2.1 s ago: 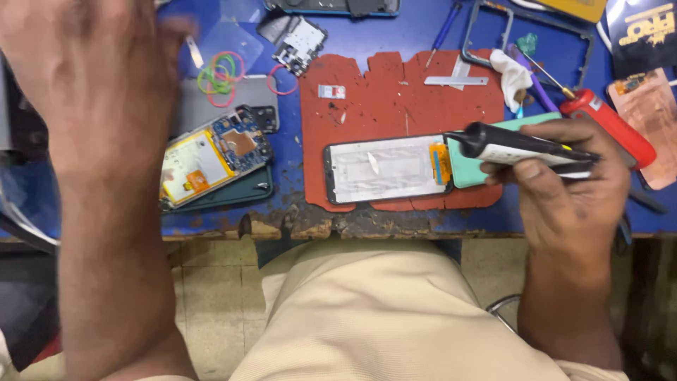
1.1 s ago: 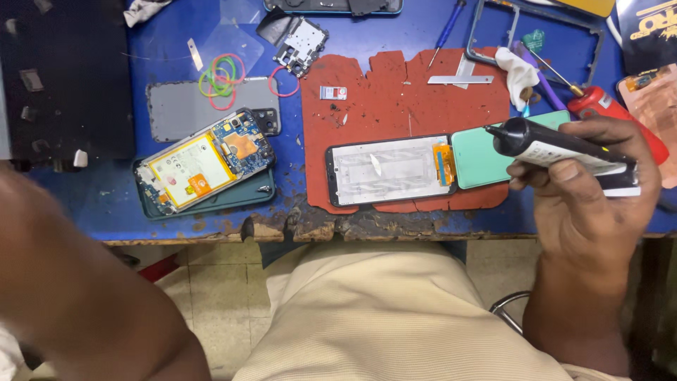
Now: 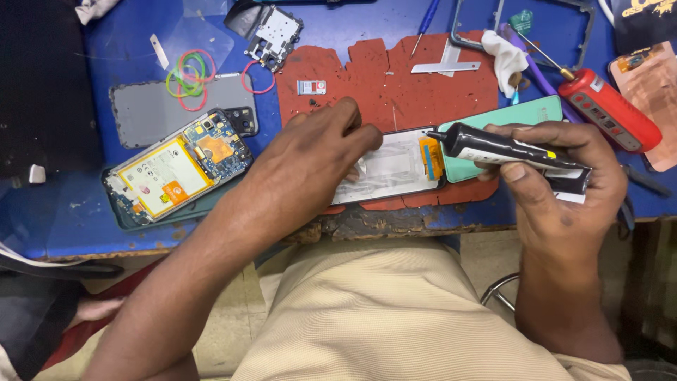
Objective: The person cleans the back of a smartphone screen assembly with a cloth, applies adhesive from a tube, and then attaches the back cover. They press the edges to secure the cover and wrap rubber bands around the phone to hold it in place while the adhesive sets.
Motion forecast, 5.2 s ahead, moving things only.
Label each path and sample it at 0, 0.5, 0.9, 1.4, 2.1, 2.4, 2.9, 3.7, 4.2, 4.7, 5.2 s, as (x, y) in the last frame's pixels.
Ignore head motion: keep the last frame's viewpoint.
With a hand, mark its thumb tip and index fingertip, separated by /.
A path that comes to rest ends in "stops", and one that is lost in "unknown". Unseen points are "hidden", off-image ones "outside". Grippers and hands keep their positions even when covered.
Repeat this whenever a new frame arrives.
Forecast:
black adhesive tube: (511, 157) (504, 156) (458, 168) (429, 160) (433, 184) (434, 192) (436, 207) (420, 203) (411, 178) (408, 162) (413, 153)
small clear plastic strip: hidden hidden (312, 182) (298, 181) stops
left hand: (351, 166)/(367, 149) (355, 153)/(359, 151) (301, 185)/(303, 149) (285, 186)/(271, 186) stops
right hand: (511, 165)/(526, 144) (501, 164)/(522, 140) (461, 173)/(471, 148) (434, 167)/(435, 143) (438, 188)/(439, 166) (440, 197)/(439, 175) (441, 211)/(439, 192) (423, 208)/(424, 188) (420, 181)/(420, 162) (416, 166)/(416, 145) (419, 158)/(421, 137)

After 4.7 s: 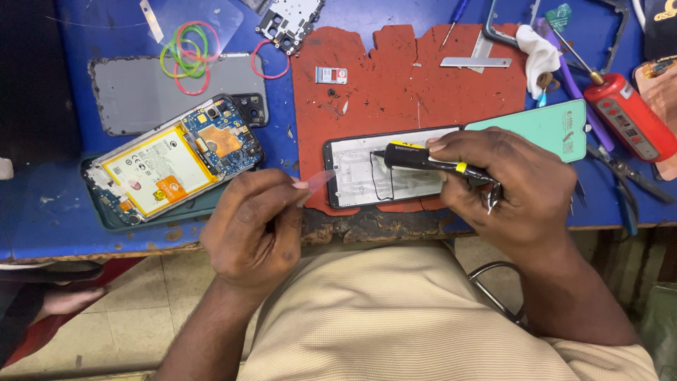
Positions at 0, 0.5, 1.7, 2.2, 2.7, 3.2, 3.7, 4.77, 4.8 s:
black adhesive tube: (437, 163) (444, 154) (440, 157) (441, 185) (452, 195) (453, 193) (453, 200) (443, 41) (444, 41)
small clear plastic strip: (318, 180) (318, 178) (318, 177) (319, 178) (319, 176) (319, 178) (319, 178) (332, 190) (337, 190)
left hand: (301, 184)/(293, 186) (301, 182)/(292, 185) (301, 184)/(294, 184) (301, 182)/(293, 184) (302, 182)/(296, 184) (294, 185)/(296, 184) (298, 182)/(297, 183) (313, 186)/(310, 177) (319, 187)/(314, 177)
right hand: (443, 167)/(449, 146) (447, 159)/(455, 137) (444, 162)/(453, 140) (447, 187)/(450, 169) (455, 200)/(461, 180) (455, 200)/(462, 179) (460, 206)/(463, 186) (471, 55)/(492, 15) (476, 60)/(499, 21)

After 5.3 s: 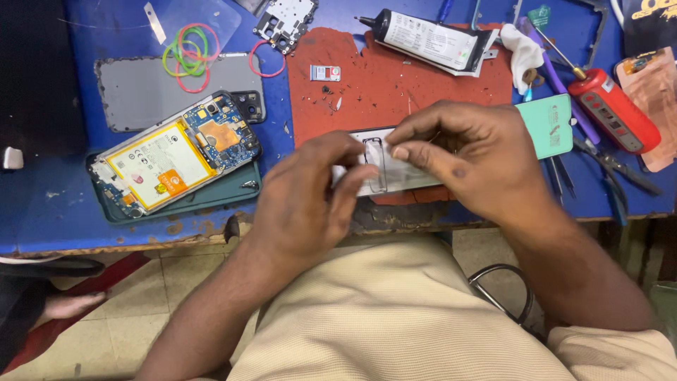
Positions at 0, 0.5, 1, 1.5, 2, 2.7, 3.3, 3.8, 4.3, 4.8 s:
left hand: (369, 173)/(354, 149) (342, 219)/(366, 191) (355, 223)/(375, 191) (364, 222)/(377, 186) (364, 223)/(376, 189) (365, 225)/(374, 187) (376, 230)/(373, 190) stops
right hand: (402, 151)/(396, 137) (394, 146)/(389, 135) (387, 147)/(382, 134) (410, 187)/(398, 164) (398, 201)/(378, 163) (392, 177)/(375, 142) (401, 176)/(378, 141) (394, 197)/(373, 165) (404, 196)/(381, 158) (407, 193)/(388, 154)

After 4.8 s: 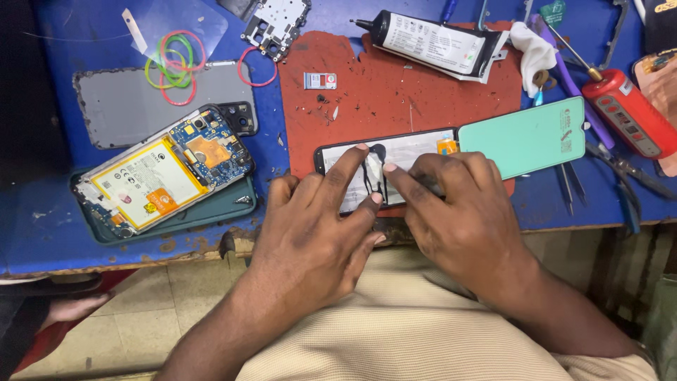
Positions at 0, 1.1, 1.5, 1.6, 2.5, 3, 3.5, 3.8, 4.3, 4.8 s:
black adhesive tube: (435, 44) (435, 44) (435, 44) (433, 48) (416, 180) (391, 178) (394, 177) (396, 179) (406, 179) (419, 179)
small clear plastic strip: (376, 170) (374, 177) (369, 183) stops
left hand: (374, 242)/(373, 206) (322, 220)/(325, 198) (303, 214)/(313, 199) (300, 212)/(309, 198) (348, 227)/(356, 204) (358, 218)/(352, 184) stops
right hand: (408, 203)/(388, 165) (408, 216)/(388, 199) (472, 84)/(470, 43) (455, 81)/(453, 21) (429, 184)/(437, 166) (412, 183)/(403, 165) (412, 182)/(408, 165) (406, 188)/(410, 166) (416, 185)/(420, 165) (430, 188)/(433, 169)

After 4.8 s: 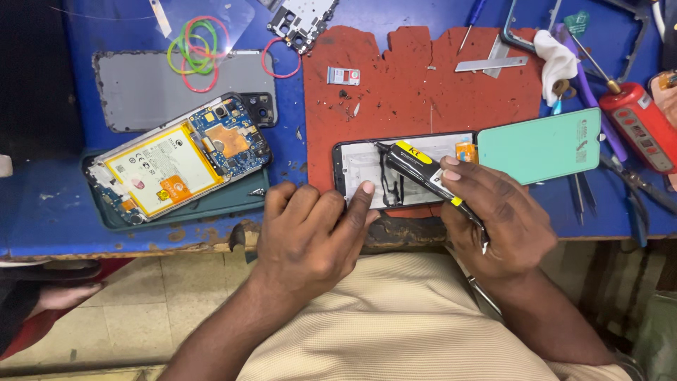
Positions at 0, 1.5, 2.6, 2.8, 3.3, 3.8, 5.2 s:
black adhesive tube: (435, 181) (513, 180) (538, 193) (431, 185) (398, 182) (400, 186) (409, 215)
left hand: (368, 219)/(369, 185) (366, 217)/(369, 186) (368, 216)/(371, 185) (365, 217)/(367, 188) (345, 221)/(335, 213) (347, 217)/(331, 210) (348, 217)/(328, 210)
right hand: (445, 191)/(452, 171) (521, 181)/(533, 170) (534, 199)/(546, 178) (453, 196)/(458, 172) (418, 192)/(418, 169) (415, 195)/(417, 173) (412, 221)/(425, 200)

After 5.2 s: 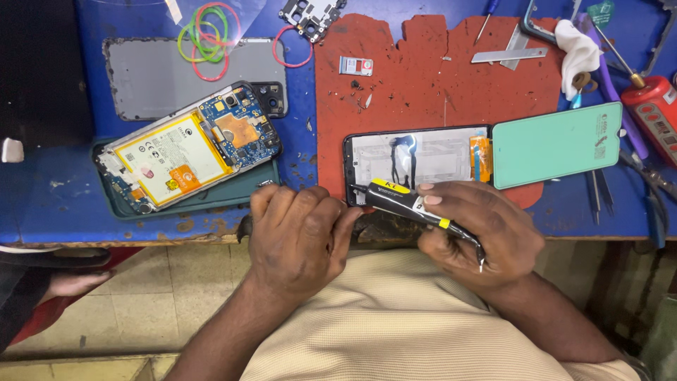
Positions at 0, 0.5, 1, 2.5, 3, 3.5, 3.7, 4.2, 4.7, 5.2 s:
black adhesive tube: (421, 210) (416, 217) (418, 223) (472, 202) (492, 202) (518, 203) (536, 201) (560, 201) (570, 202) outside
left hand: (357, 211)/(338, 203) (356, 210)/(337, 203) (352, 210)/(338, 201) (350, 222)/(368, 185) (348, 220)/(366, 184) (346, 219)/(364, 184) (343, 220)/(363, 184) (342, 221)/(360, 186) (338, 222)/(363, 190) (492, 199)/(525, 153)
right hand: (423, 217)/(438, 195) (414, 229)/(432, 204) (419, 232)/(430, 211) (476, 214)/(472, 182) (498, 211)/(500, 179) (521, 216)/(525, 181) (534, 218)/(537, 182) (567, 221)/(559, 181) (589, 217)/(576, 188) outside

